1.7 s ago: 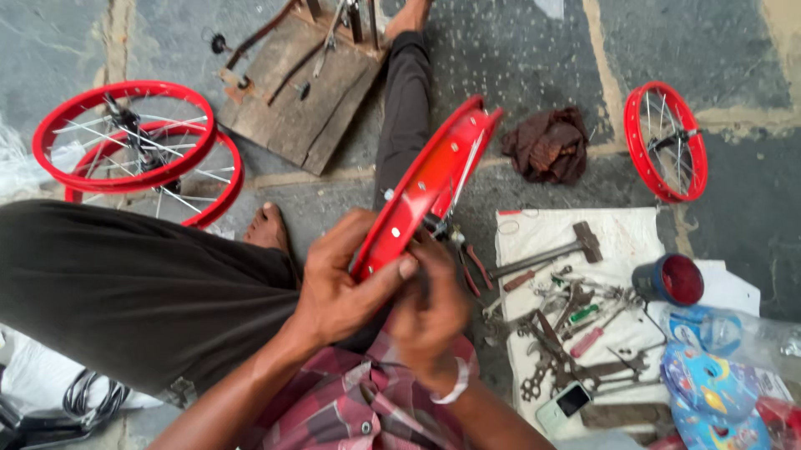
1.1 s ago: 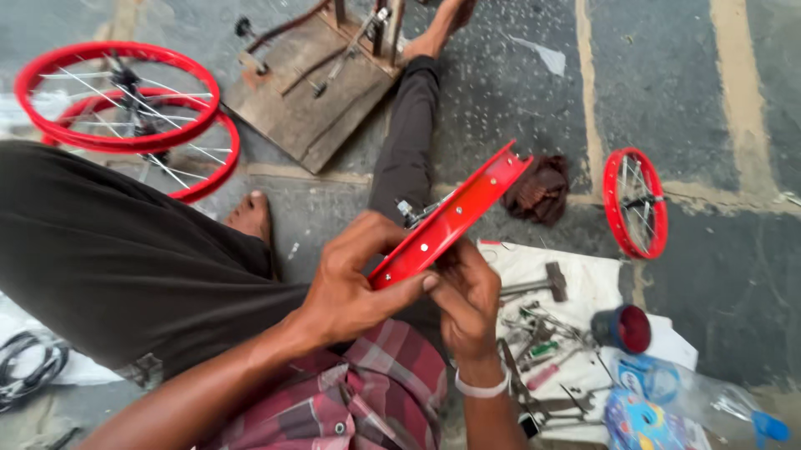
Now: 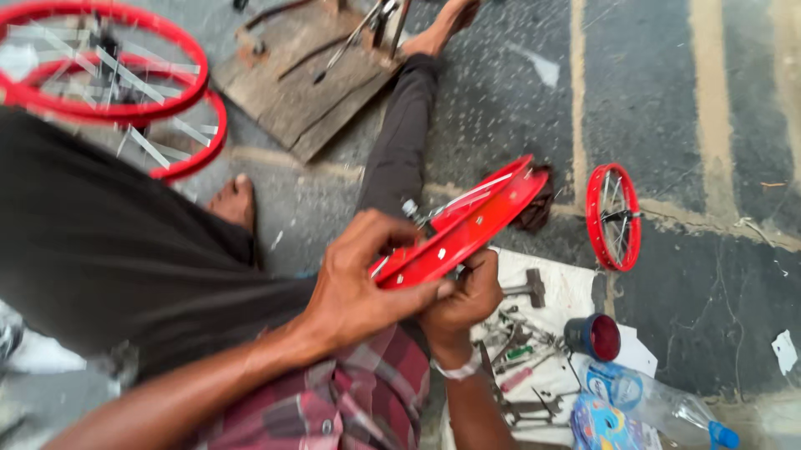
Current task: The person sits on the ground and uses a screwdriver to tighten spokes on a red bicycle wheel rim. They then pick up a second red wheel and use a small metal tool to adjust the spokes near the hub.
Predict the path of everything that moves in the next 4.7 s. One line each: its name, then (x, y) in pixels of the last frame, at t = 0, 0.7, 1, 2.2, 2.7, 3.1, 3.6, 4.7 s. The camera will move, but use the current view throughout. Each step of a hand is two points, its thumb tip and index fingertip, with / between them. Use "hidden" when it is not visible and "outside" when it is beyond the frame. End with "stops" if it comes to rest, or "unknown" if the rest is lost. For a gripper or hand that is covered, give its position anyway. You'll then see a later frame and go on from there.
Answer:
red spoked bicycle wheel: (458, 228) (469, 223) (462, 221) (454, 213) (479, 252) (461, 240) (466, 244) (469, 239)
left hand: (438, 287)/(414, 245) (448, 283)/(440, 235) (442, 281)/(419, 241) (447, 272)/(451, 201) (430, 293)/(429, 238) (425, 284)/(415, 222) (433, 283)/(435, 230) (437, 279)/(448, 224)
right hand: (431, 258)/(455, 236) (420, 278)/(444, 254) (435, 255)/(460, 222) (439, 264)/(440, 248) (438, 277)/(441, 225) (408, 243)/(446, 226) (423, 249)/(449, 243) (425, 254)/(447, 250)

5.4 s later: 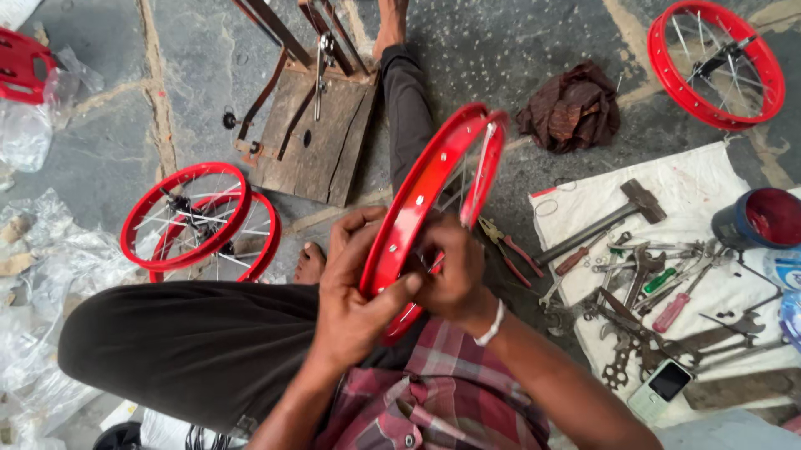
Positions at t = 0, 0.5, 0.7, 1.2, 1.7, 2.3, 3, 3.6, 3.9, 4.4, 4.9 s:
red spoked bicycle wheel: (431, 222) (428, 217) (418, 217) (402, 216) (399, 226) (399, 227) (396, 233) (395, 231) (400, 226) (411, 225) (400, 223)
small metal spoke key: hidden hidden (407, 255) (404, 240) (386, 232) (383, 245) (397, 241) (408, 238) (389, 254) hidden hidden
left hand: (413, 282)/(394, 227) (417, 270)/(386, 218) (418, 263)/(365, 187) (385, 277)/(346, 215) (390, 267)/(364, 243) (394, 272)/(371, 242) (399, 278)/(384, 231) (394, 283)/(384, 257) (399, 275)/(384, 230) stops
right hand: (387, 260)/(421, 233) (399, 262)/(416, 228) (403, 258)/(398, 233) (407, 260)/(418, 236) (400, 261)/(378, 224) (393, 253)/(393, 232) (397, 258)/(403, 243) (397, 250)/(381, 232) (388, 263)/(398, 247) (399, 237)/(427, 213) (392, 258)/(407, 244)

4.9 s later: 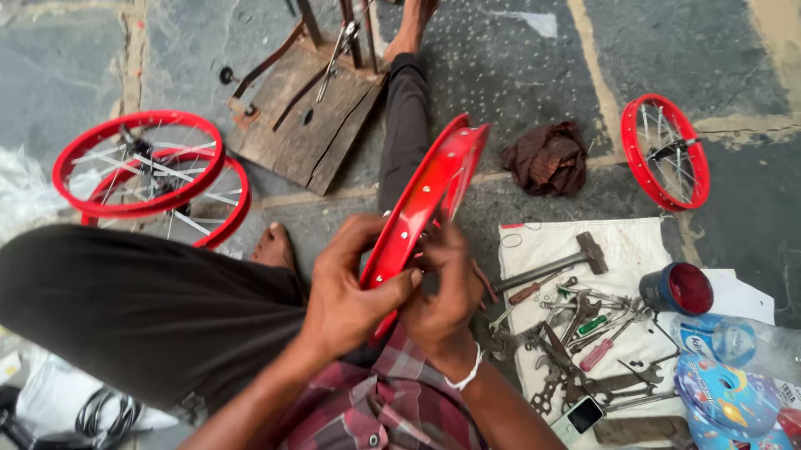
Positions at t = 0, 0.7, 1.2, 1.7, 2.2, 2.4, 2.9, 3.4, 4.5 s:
red spoked bicycle wheel: (423, 225) (415, 224) (428, 212) (431, 226) (430, 220) (435, 214) (429, 221) (440, 224) (428, 221)
small metal spoke key: hidden (414, 228) hidden hidden hidden hidden hidden hidden (417, 247)
left hand: (415, 277)/(403, 226) (427, 245)/(394, 173) (407, 284)/(387, 211) (408, 283)/(382, 244) (412, 287)/(402, 235) (416, 286)/(402, 242) (410, 286)/(393, 231) (421, 289)/(392, 240) (411, 285)/(391, 242)
right hand: (411, 257)/(428, 246) (407, 254)/(417, 245) (415, 252)/(410, 232) (410, 272)/(400, 227) (416, 261)/(421, 244) (431, 264)/(408, 232) (414, 265)/(412, 243) (405, 258)/(425, 247) (417, 292)/(421, 242)

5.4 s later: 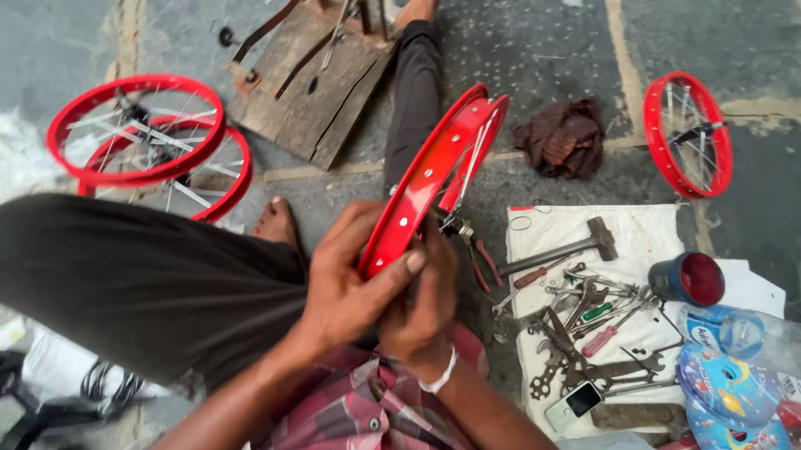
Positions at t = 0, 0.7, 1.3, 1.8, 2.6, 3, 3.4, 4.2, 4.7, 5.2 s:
red spoked bicycle wheel: (432, 188) (437, 200) (446, 198) (437, 197) (444, 200) (434, 191) (444, 194) (447, 212) stops
left hand: (415, 260)/(404, 218) (426, 277)/(415, 236) (430, 270)/(407, 226) (423, 275)/(409, 233) (431, 277)/(402, 224) (426, 263)/(412, 195) (425, 273)/(405, 200) (430, 269)/(421, 216) (431, 266)/(414, 213) (432, 262)/(403, 210)
right hand: (400, 273)/(423, 239) (432, 258)/(431, 226) (423, 236)/(441, 215) (438, 244)/(422, 213) (426, 236)/(442, 215) (451, 243)/(451, 227) (426, 233)/(431, 205) (409, 237)/(432, 223) (414, 248)/(432, 228) (408, 236)/(436, 212)

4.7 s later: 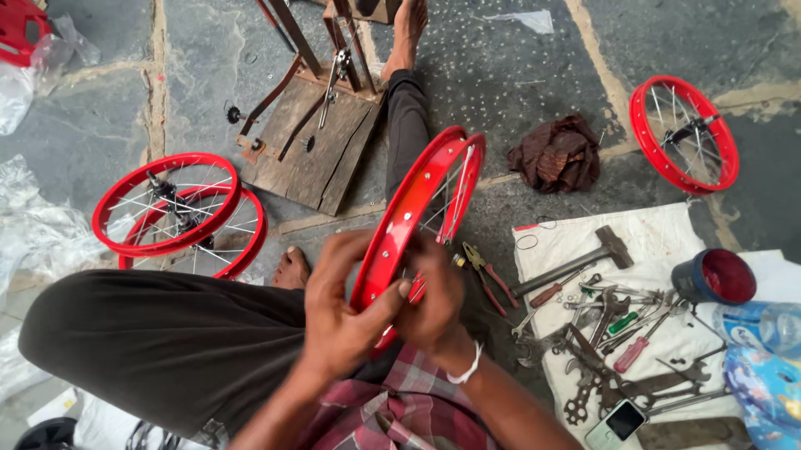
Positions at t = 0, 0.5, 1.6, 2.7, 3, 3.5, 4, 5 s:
red spoked bicycle wheel: (418, 235) (417, 234) (404, 250) (414, 232) (409, 224) (414, 224) (413, 218) (416, 224)
left hand: (406, 288)/(388, 242) (408, 285)/(379, 240) (394, 267)/(378, 204) (408, 305)/(389, 266) (398, 283)/(372, 251) (406, 286)/(385, 246) (403, 287)/(389, 259) (414, 291)/(403, 258)
right hand: (390, 273)/(408, 255) (386, 264)/(412, 239) (408, 272)/(425, 254) (404, 288)/(416, 245) (387, 261)/(412, 246) (391, 263)/(406, 247) (412, 273)/(403, 251) (383, 302)/(402, 273)

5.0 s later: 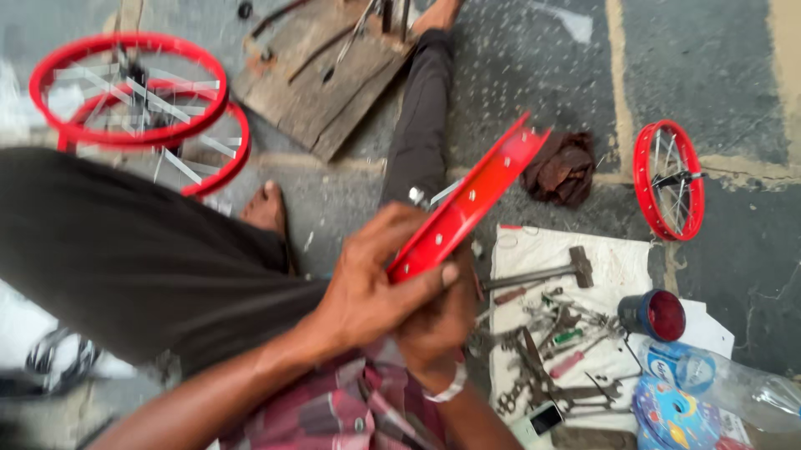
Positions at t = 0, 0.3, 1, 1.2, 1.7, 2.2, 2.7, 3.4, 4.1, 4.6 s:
red spoked bicycle wheel: (466, 202) (461, 194) (466, 204) (467, 202) (465, 211) (447, 204) (463, 208) (466, 202) (480, 213) (458, 214)
left hand: (449, 273)/(442, 235) (444, 269)/(429, 235) (450, 261)/(446, 200) (446, 282)/(435, 210) (439, 285)/(416, 219) (420, 277)/(394, 228) (433, 284)/(423, 236) (431, 275)/(419, 215) (461, 293)/(448, 216) (441, 293)/(432, 215)
right hand: (408, 276)/(433, 250) (445, 252)/(441, 215) (459, 261)/(471, 236) (443, 252)/(435, 230) (446, 251)/(435, 217) (411, 247)/(418, 220) (429, 263)/(441, 236) (427, 251)/(430, 226) (421, 282)/(446, 248) (434, 277)/(450, 245)

